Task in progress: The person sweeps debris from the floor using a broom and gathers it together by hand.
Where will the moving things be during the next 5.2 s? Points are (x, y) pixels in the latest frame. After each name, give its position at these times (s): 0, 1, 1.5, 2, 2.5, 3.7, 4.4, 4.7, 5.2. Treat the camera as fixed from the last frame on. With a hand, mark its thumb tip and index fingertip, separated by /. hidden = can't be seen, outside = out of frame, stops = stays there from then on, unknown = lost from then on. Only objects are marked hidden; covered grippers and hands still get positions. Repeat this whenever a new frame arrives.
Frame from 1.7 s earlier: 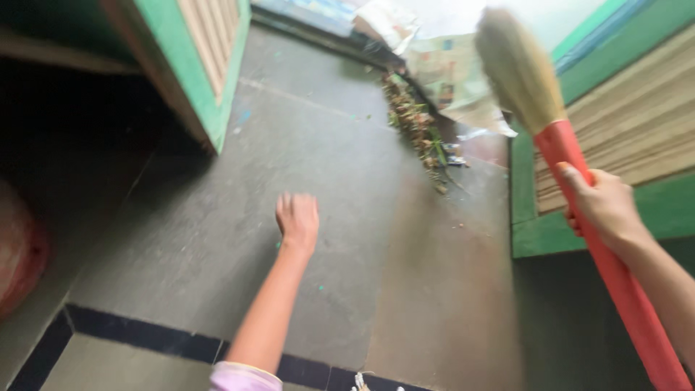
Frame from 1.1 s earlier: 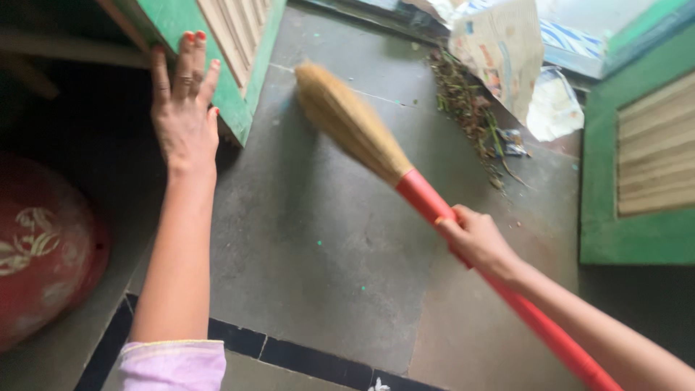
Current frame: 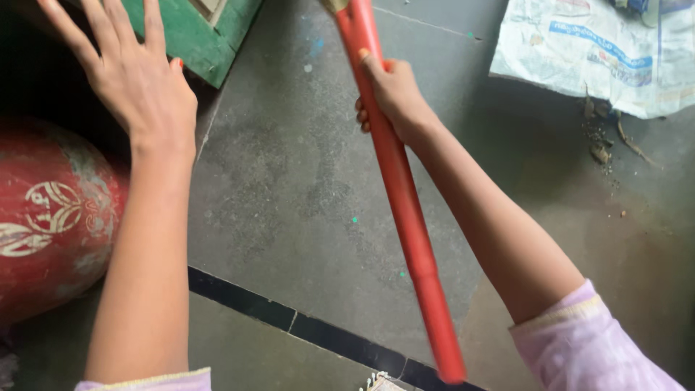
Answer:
grass broom with red handle: (356, 22) (390, 92) (417, 158) (466, 153) (483, 148) (406, 153) (597, 139) outside outside
large white printed bag: (592, 52) (592, 52) (592, 52) (592, 52) (592, 52) (592, 52) (652, 61) outside outside
left hand: (167, 60)/(141, 4) (230, 161)/(209, 114) (346, 247)/(327, 201) (396, 244)/(399, 201) (397, 284)/(404, 235) (399, 276)/(397, 248) (404, 272)/(400, 248) (417, 271)/(407, 240) (523, 332)/(488, 289)
right hand: (374, 49)/(374, 73) (386, 147)/(409, 147) (432, 201)/(458, 197) (476, 192)/(501, 193) (498, 197)/(525, 192) (418, 186)/(445, 177) (585, 187)/(619, 192) outside/(687, 182) (673, 232)/(610, 218)

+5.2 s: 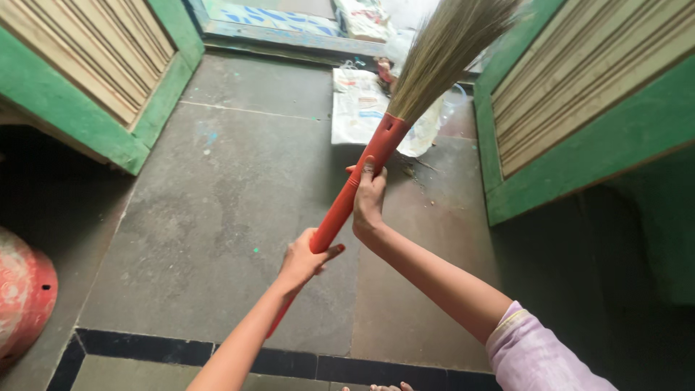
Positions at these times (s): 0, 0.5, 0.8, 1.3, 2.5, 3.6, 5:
grass broom with red handle: (389, 133) (347, 232) (340, 303) (360, 229) (356, 92) (372, 139) (364, 185)
large white printed bag: (375, 111) (375, 111) (375, 111) (375, 111) hidden (367, 60) (342, 74)
pile of leaves and vegetable scraps: (399, 173) (399, 173) (399, 173) (399, 173) (398, 111) (407, 112) (407, 112)
clear plastic cup: (454, 100) (454, 100) (454, 100) (454, 100) (468, 92) hidden (467, 94)
left hand: (340, 244)/(328, 239) (266, 293)/(231, 287) (245, 320)/(220, 296) (268, 232)/(244, 218) (270, 122)/(233, 120) (288, 192)/(249, 188) (286, 207)/(249, 200)
right hand: (371, 158)/(359, 167) (379, 230)/(389, 235) (349, 318)/(357, 310) (349, 315)/(348, 306) (373, 248)/(361, 221) (373, 245)/(365, 218) (354, 191)/(352, 178)

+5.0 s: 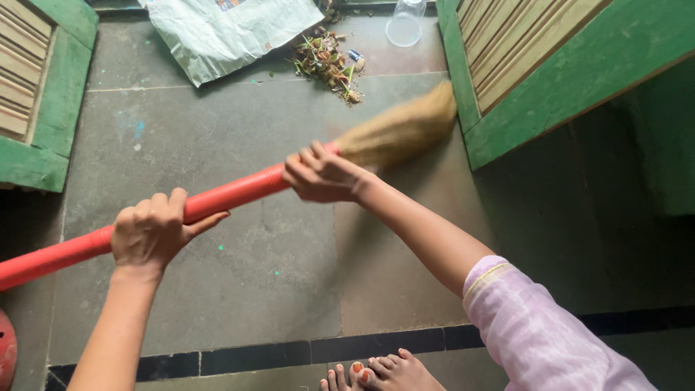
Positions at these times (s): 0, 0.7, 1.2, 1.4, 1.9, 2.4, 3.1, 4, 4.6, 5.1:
grass broom with red handle: (309, 163) (326, 65) (284, 56) (291, 144) (229, 164) (234, 51) (204, 43) (333, 77) (306, 273) (342, 147)
pile of leaves and vegetable scraps: (328, 61) (328, 61) (328, 61) (328, 61) (328, 61) (284, 43) (277, 33) stops
left hand: (222, 211)/(172, 216) (266, 140)/(222, 148) (193, 164)/(141, 188) (184, 217)/(123, 231) (80, 238)/(66, 215) (115, 149)/(107, 139) (161, 169)/(128, 171) (314, 266)/(303, 248) (158, 252)/(162, 260) (212, 267)/(201, 263)
right hand: (300, 172)/(292, 159) (314, 162)/(297, 149) (304, 168)/(281, 148) (305, 181)/(285, 160) (300, 189)/(272, 175) (298, 170)/(273, 142) (282, 160)/(284, 118) (329, 103)/(342, 108) (323, 283)/(339, 265) (345, 172)/(366, 167)

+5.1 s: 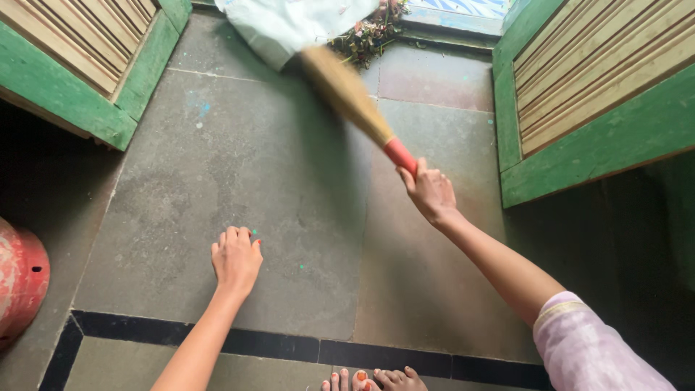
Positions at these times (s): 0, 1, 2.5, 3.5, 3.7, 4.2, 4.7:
grass broom with red handle: (397, 152) (379, 163) (447, 98) (328, 103) (330, 111) (343, 103) (294, 135)
large white printed bag: (291, 20) (291, 20) (291, 20) (291, 20) outside outside outside
pile of leaves and vegetable scraps: (367, 35) (367, 35) outside (379, 44) stops
left hand: (257, 240)/(248, 235) (248, 250)/(242, 248) (292, 130)/(265, 86) (196, 116)/(181, 113) (201, 120)/(188, 116) (255, 78)/(244, 76) (247, 17)/(235, 1)
right hand: (397, 174)/(416, 174) (383, 181)/(402, 177) (444, 106)/(464, 111) (333, 109)/(348, 107) (333, 115)/(347, 117) (342, 109)/(348, 114) (299, 129)/(303, 148)

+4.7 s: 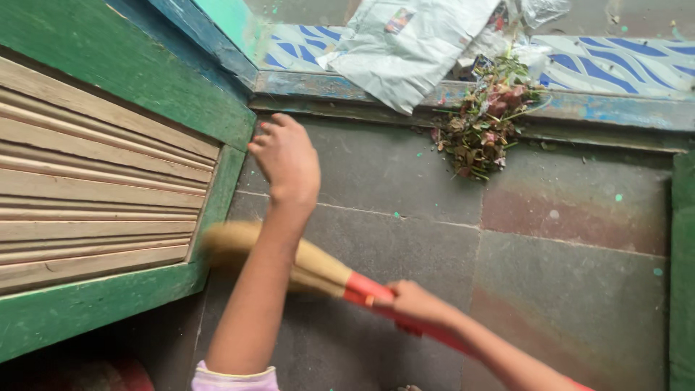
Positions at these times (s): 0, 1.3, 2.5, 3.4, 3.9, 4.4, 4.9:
grass broom with red handle: (363, 290) (430, 207) (449, 223) (428, 247) (449, 240) stops
pile of leaves and vegetable scraps: (483, 119) (483, 119) (483, 119) (483, 119) (483, 119) (491, 107) (462, 87)
left hand: (288, 135)/(269, 115) (384, 196)/(358, 155) (384, 169)/(363, 152) (395, 190)/(358, 156) (393, 199)/(361, 163) (384, 187)/(356, 162) (376, 181)/(355, 160)
right hand: (367, 302)/(375, 309) (436, 221)/(453, 221) (440, 238)/(449, 238) (426, 265)/(452, 273) (472, 175)/(537, 143) (477, 137)/(518, 126) (517, 100)/(553, 78)

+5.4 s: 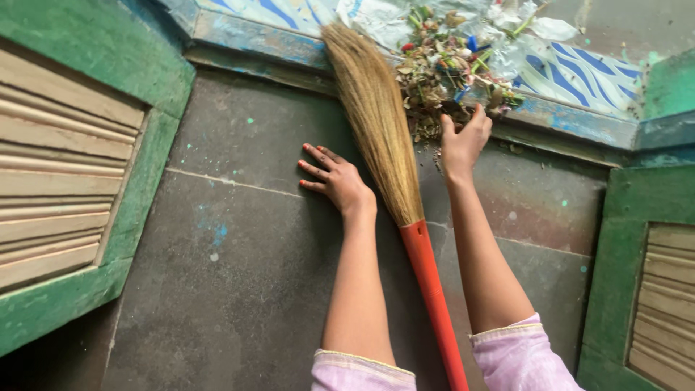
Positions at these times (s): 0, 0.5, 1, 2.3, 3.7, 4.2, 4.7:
grass broom with red handle: (416, 239) (416, 239) (416, 239) (416, 239) (416, 239) (416, 239) (461, 222)
left hand: (339, 173)/(315, 145) (333, 167)/(310, 148) (338, 174)/(312, 145) (340, 186)/(314, 146) (333, 173)/(313, 146) (336, 180)/(312, 146) (339, 195)/(319, 149)
right hand: (443, 117)/(479, 103) (419, 71)/(429, 70) (539, 122)/(551, 104) (472, 147)/(490, 131) (472, 61)/(478, 74) (421, 230)/(438, 208) (455, 260)/(468, 241)

